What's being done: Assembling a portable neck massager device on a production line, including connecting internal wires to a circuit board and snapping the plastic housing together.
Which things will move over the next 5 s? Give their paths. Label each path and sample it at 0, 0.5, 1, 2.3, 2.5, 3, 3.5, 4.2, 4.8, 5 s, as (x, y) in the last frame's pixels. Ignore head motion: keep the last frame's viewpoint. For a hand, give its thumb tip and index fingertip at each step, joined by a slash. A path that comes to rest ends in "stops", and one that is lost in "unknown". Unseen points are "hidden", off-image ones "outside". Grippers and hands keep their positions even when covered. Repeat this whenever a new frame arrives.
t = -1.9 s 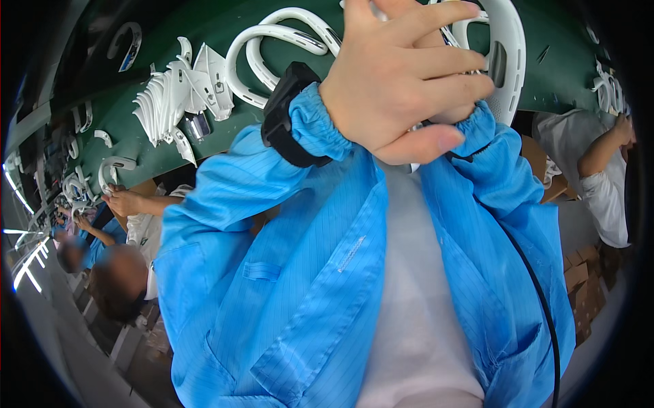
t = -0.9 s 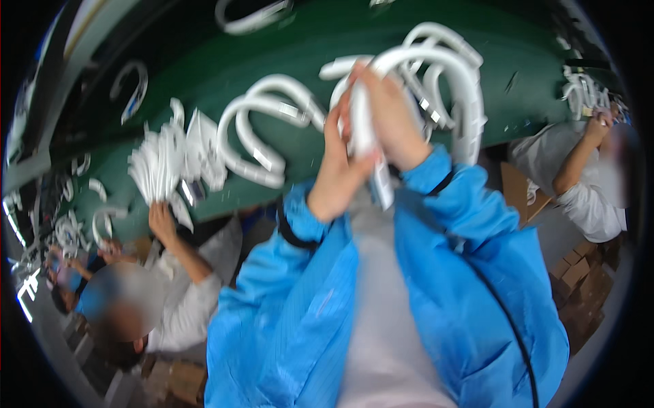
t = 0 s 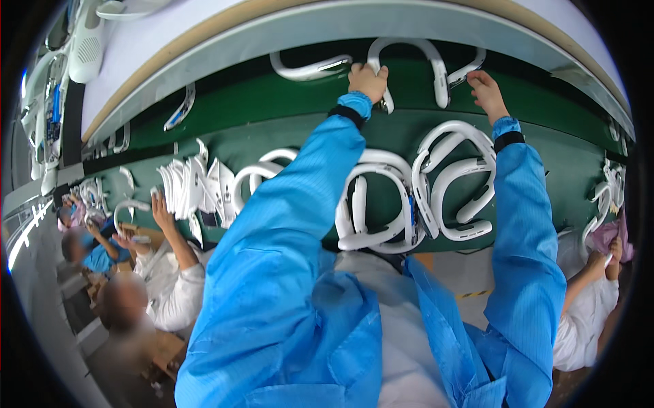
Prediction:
white U-shaped neck massager, closed housing: (404, 41) (452, 38) (452, 38) hidden hidden hidden hidden hidden hidden hidden
white neck massager with circuit board and blue battery: (472, 64) (509, 43) (419, 256) (208, 318) (202, 322) (192, 304) (182, 287) (181, 275) (187, 264) (191, 261)
left hand: (378, 70)/(366, 72) (302, 220)/(312, 220) (378, 233)/(389, 199) (213, 308)/(223, 290) (217, 303)/(227, 286) (188, 315)/(202, 277) (191, 324)/(195, 273) (186, 317)/(189, 265) (193, 304)/(196, 256) (201, 306)/(196, 251)
right hand: (468, 78)/(465, 75) (499, 71)/(503, 68) (504, 195)/(517, 180) (246, 243)/(246, 239) (236, 223)/(235, 218) (210, 297)/(211, 293) (204, 300)/(210, 295) (199, 288)/(204, 283) (205, 278)/(210, 275) (208, 275)/(214, 274)

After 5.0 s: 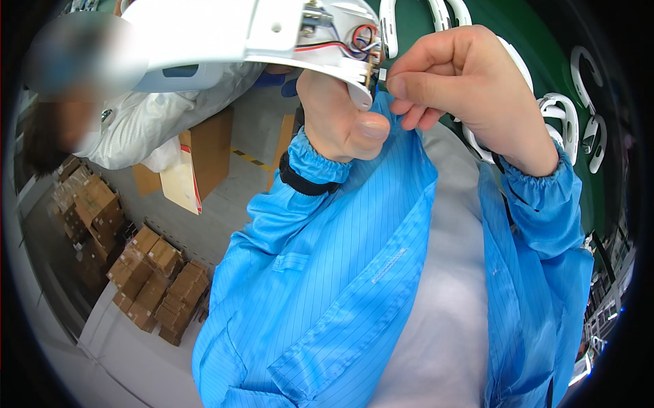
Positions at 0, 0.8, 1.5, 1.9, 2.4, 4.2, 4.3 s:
white neck massager with circuit board and blue battery: (291, 36) outside outside outside outside (448, 24) (446, 21)
left hand: (375, 156)/(354, 20) (400, 106)/(381, 23) (428, 101)/(412, 31) (457, 92)/(423, 19) (433, 61)/(411, 6) outside/(469, 21) outside/(467, 20)
right hand: (397, 83)/(392, 87) (417, 62)/(411, 67) (428, 66)/(420, 67) (435, 60)/(425, 59) (454, 50)/(449, 51) (455, 56)/(468, 34) (454, 55)/(467, 33)

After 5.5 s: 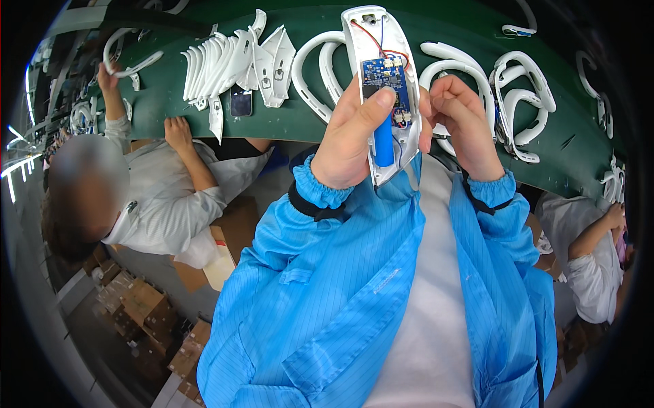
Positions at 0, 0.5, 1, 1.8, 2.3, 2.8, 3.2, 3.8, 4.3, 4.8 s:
white neck massager with circuit board and blue battery: (382, 82) (379, 89) (375, 89) (371, 81) (366, 86) (414, 73) (428, 72) (430, 83) (434, 72) (430, 90)
white curved plastic cover with slot: hidden hidden hidden hidden hidden (273, 53) (270, 52) (292, 36) (414, 131) (424, 95)
left hand: (385, 88)/(410, 76) (372, 95)/(404, 77) (384, 102)/(406, 87) (377, 126)/(390, 67) (400, 122)/(388, 86) (281, 71)/(278, 73) (288, 77)/(272, 76) (279, 64)/(271, 47) (379, 146)/(386, 104) (394, 103)/(451, 82)
right hand: (437, 99)/(431, 97) (439, 96)/(432, 98) (437, 95)/(431, 97) (412, 117)/(399, 98) (420, 74)/(402, 88) (437, 42)/(388, 56) (450, 48)/(405, 57) (448, 52)/(406, 63) (458, 60)/(413, 66) (431, 116)/(395, 88)

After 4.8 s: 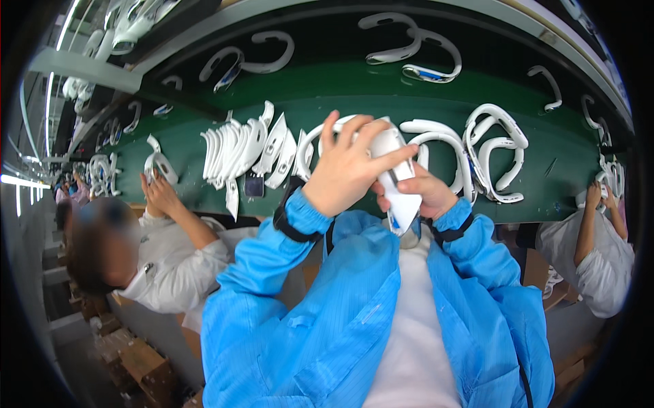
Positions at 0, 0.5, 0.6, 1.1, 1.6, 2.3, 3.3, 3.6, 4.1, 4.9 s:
white neck massager with circuit board and blue battery: (399, 163) (402, 134) (390, 141) (393, 170) (405, 175) (420, 135) (420, 140) (421, 139) (421, 140) (415, 150)
white curved plastic cover with slot: (393, 168) (373, 165) (364, 156) (353, 214) (363, 215) (387, 169) (391, 163) (392, 162) (397, 161) (400, 180)
left hand: (374, 178)/(411, 154) (380, 144)/(383, 134) (367, 143)/(375, 133) (359, 188)/(364, 171) (372, 197)/(370, 182) (388, 146)/(381, 142) (395, 152)/(386, 136) (395, 152)/(385, 136) (405, 153)/(389, 131) (407, 140)/(411, 115)
right hand: (399, 183)/(374, 166) (389, 160)/(374, 147) (391, 162)/(375, 150) (410, 148)/(371, 160) (420, 146)/(383, 155) (404, 142)/(382, 142) (409, 148)/(385, 144) (413, 146)/(387, 143) (411, 148)/(386, 145) (409, 153)/(383, 151)

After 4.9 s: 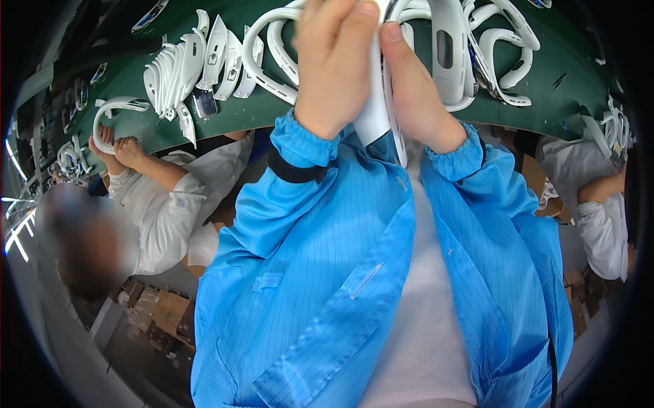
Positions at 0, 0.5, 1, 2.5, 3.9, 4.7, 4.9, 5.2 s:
white neck massager with circuit board and blue battery: (393, 26) (376, 43) (392, 56) (401, 55) (414, 47) (445, 6) (448, 8) (436, 23)
white curved plastic cover with slot: (372, 71) (360, 69) (379, 78) (386, 37) (392, 63) (398, 58) (396, 58) (387, 71)
left hand: (375, 8)/outside (352, 9)/outside (362, 4)/outside (367, 30)/(377, 4) (381, 127)/(385, 63) (394, 140)/(377, 82) (404, 134)/(376, 68) (400, 146)/(381, 77)
right hand: (383, 30)/(342, 31) (372, 27)/(339, 21) (391, 22)/(352, 28) (403, 19)/(363, 26) (427, 11)/(377, 33) (449, 19)/(376, 50) (451, 26)/(374, 60) (415, 52)/(354, 56)

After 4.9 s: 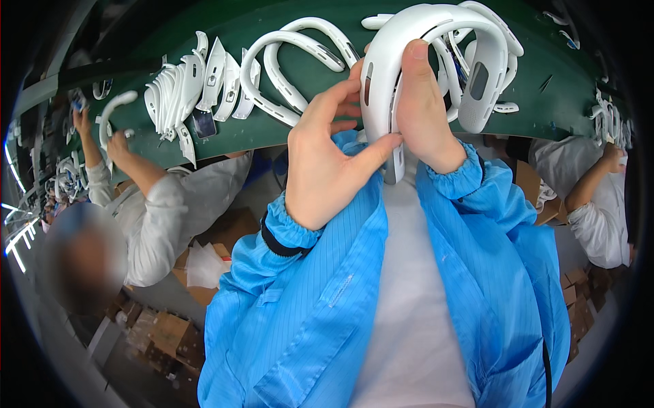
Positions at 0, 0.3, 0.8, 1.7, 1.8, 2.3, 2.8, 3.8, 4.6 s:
white neck massager with circuit board and blue battery: (424, 22) (414, 38) (406, 45) (390, 44) (395, 26) (388, 20) (397, 25) (375, 42) (373, 34)
white curved plastic cover with slot: (380, 73) (374, 87) (366, 89) (364, 85) (369, 80) (367, 86) (364, 104) (349, 114) (360, 104)
left hand: (392, 144)/(363, 84) (389, 155)/(368, 93) (378, 153)/(369, 109) (297, 39)/(325, 17) (336, 18)/(354, 4) (349, 27)/(366, 24) (394, 41)/(392, 35) (376, 20)/(360, 53) (339, 39)/(332, 8)
right hand: (426, 38)/(361, 77) (394, 65)/(343, 74) (397, 51)/(356, 62) (406, 18)/(336, 62) (408, 26)/(343, 48) (395, 21)/(326, 60) (407, 29)/(341, 61) (378, 52)/(326, 93) (379, 43)/(332, 84)

